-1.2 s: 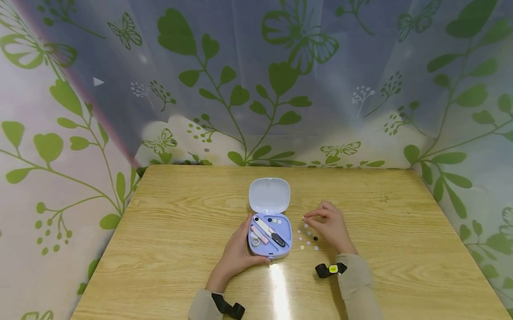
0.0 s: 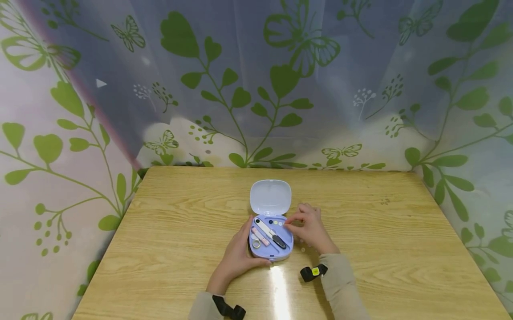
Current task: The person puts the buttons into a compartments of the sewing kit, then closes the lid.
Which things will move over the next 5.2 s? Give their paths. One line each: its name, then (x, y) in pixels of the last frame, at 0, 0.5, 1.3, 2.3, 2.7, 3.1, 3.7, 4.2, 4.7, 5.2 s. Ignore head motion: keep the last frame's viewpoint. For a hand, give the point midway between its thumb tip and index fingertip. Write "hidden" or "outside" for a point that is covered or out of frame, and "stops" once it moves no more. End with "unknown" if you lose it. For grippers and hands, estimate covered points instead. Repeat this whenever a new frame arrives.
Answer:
small white button: (307, 228) (307, 228) (307, 228) (306, 228) (306, 228) (307, 224) (295, 221) (282, 226) (276, 225) (276, 226)
right hand: (283, 222) (292, 216) (305, 218) (304, 225) (303, 225) (303, 222) (293, 219) (281, 224) (275, 225) (274, 223)

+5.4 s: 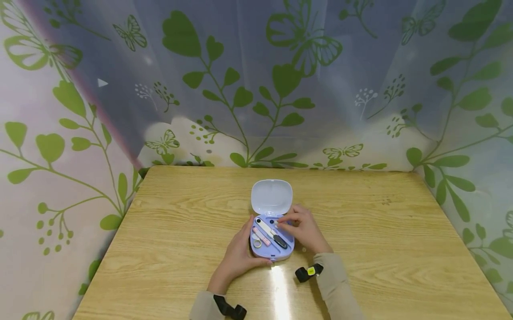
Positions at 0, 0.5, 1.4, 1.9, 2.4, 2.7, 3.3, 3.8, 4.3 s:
small white button: (301, 233) (301, 233) (301, 233) (300, 233) (300, 234) (300, 234) (300, 233) (299, 226) (287, 224)
right hand: (277, 221) (294, 217) (300, 227) (297, 229) (298, 231) (298, 230) (298, 230) (298, 224) (287, 221)

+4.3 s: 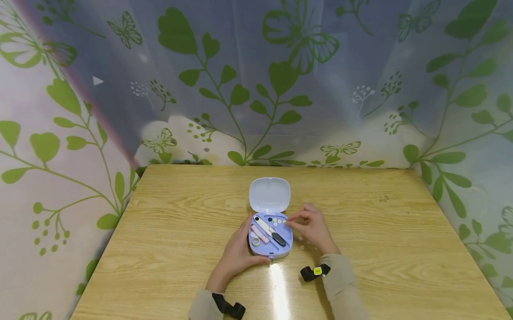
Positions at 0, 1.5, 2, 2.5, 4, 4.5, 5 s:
right hand: (285, 219) (278, 218) (288, 214) (300, 218) (306, 229) stops

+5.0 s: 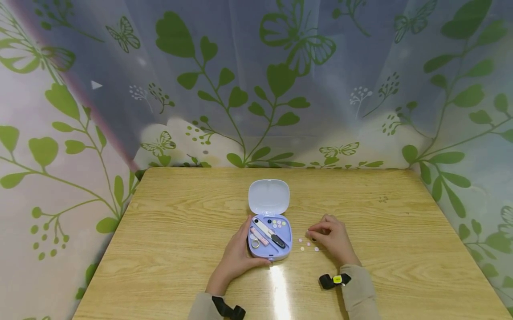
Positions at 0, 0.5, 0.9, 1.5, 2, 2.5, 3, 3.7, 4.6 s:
small white button: (308, 232) (304, 225) (295, 223) (286, 227) stops
right hand: (305, 228) (302, 222) (294, 220) (285, 225) (282, 223) (282, 223) (291, 218) (299, 230) (298, 237)

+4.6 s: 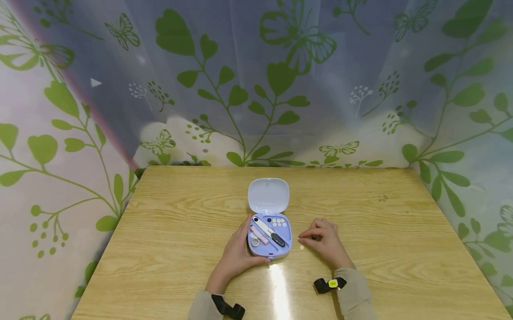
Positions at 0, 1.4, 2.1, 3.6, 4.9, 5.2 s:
small pink button: (299, 238) (297, 227) (282, 227) stops
right hand: (297, 235) (295, 224) (281, 225) (297, 221) (310, 234) (310, 234)

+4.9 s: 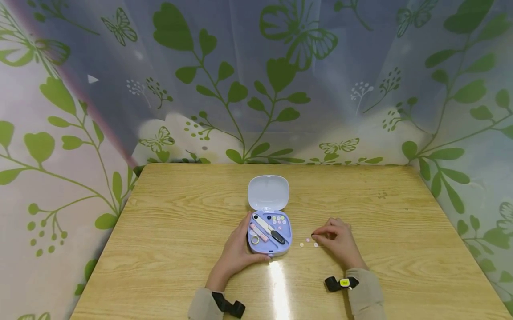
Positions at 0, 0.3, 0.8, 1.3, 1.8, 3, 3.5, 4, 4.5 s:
small black button: (313, 235) (313, 234) (312, 234) (309, 225) (299, 221) (285, 227) stops
right hand: (310, 232) (310, 232) (310, 230) (307, 223) (299, 218) (283, 225) (285, 221) (298, 219) (307, 230)

